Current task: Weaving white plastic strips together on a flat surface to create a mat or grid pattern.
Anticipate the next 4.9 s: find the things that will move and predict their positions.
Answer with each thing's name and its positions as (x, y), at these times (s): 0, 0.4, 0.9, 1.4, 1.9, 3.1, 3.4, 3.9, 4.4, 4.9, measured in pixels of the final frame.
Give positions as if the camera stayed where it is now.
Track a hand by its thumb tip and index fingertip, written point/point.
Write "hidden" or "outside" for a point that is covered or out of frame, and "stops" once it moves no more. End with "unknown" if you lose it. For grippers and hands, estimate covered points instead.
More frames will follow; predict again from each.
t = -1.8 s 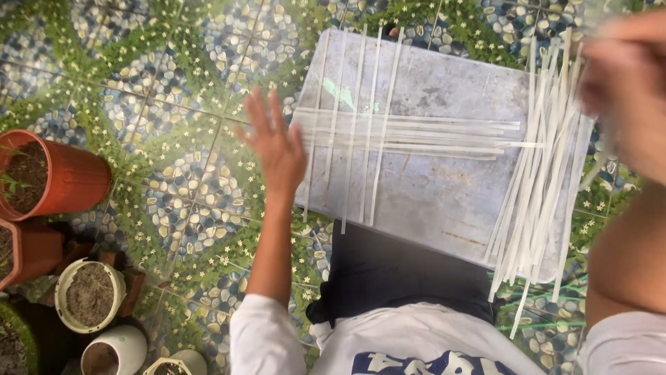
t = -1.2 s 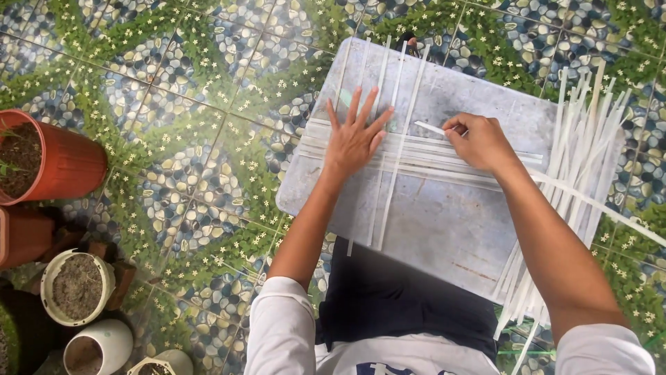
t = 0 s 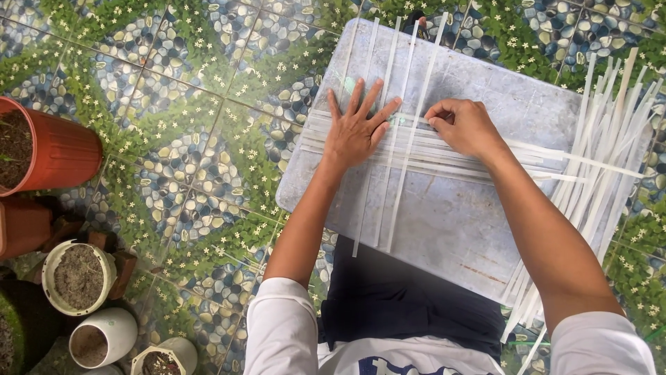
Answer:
long white plastic strip: (519, 147) (521, 141) (501, 138) (494, 133) (497, 141) (501, 146) (496, 141) (507, 144) (506, 149) (507, 156)
left hand: (387, 123)/(399, 100) (382, 122)/(372, 85) (388, 125)/(376, 87) (390, 126)/(381, 88) (389, 125)/(373, 86) (396, 146)/(392, 109) (396, 146)/(395, 112) (397, 147)/(396, 113) (398, 147)/(387, 108) (398, 146)/(390, 109)
right hand: (436, 125)/(430, 122) (433, 124)/(429, 114) (429, 121)/(427, 117) (427, 118)/(425, 105) (435, 121)/(433, 114) (437, 121)/(434, 118) (433, 119)/(427, 116) stops

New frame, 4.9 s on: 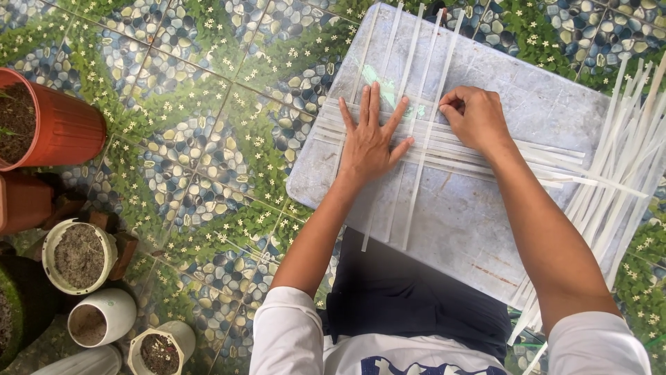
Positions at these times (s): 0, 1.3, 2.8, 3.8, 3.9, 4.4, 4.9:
long white plastic strip: (524, 155) (495, 128) (495, 117) (447, 96) (445, 96) (440, 91) (439, 90)
left hand: (413, 138)/(407, 98) (413, 137)/(409, 98) (411, 133)/(406, 95) (410, 129)/(404, 92) (406, 126)/(401, 91) (394, 121)/(387, 97) (392, 123)/(387, 96)
right hand: (447, 113)/(444, 109) (415, 90)/(407, 88) (367, 60)/(366, 11) (375, 76)/(366, 4) (376, 75)/(367, 7) (378, 84)/(374, 8) (377, 84)/(374, 9)

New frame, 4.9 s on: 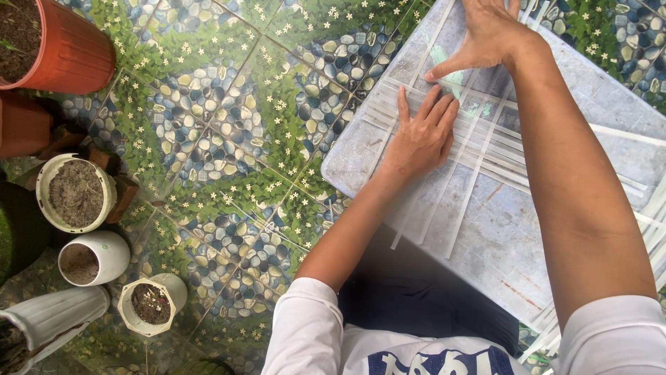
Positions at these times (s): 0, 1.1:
right hand: (438, 80)/outside (470, 67)/(480, 29)

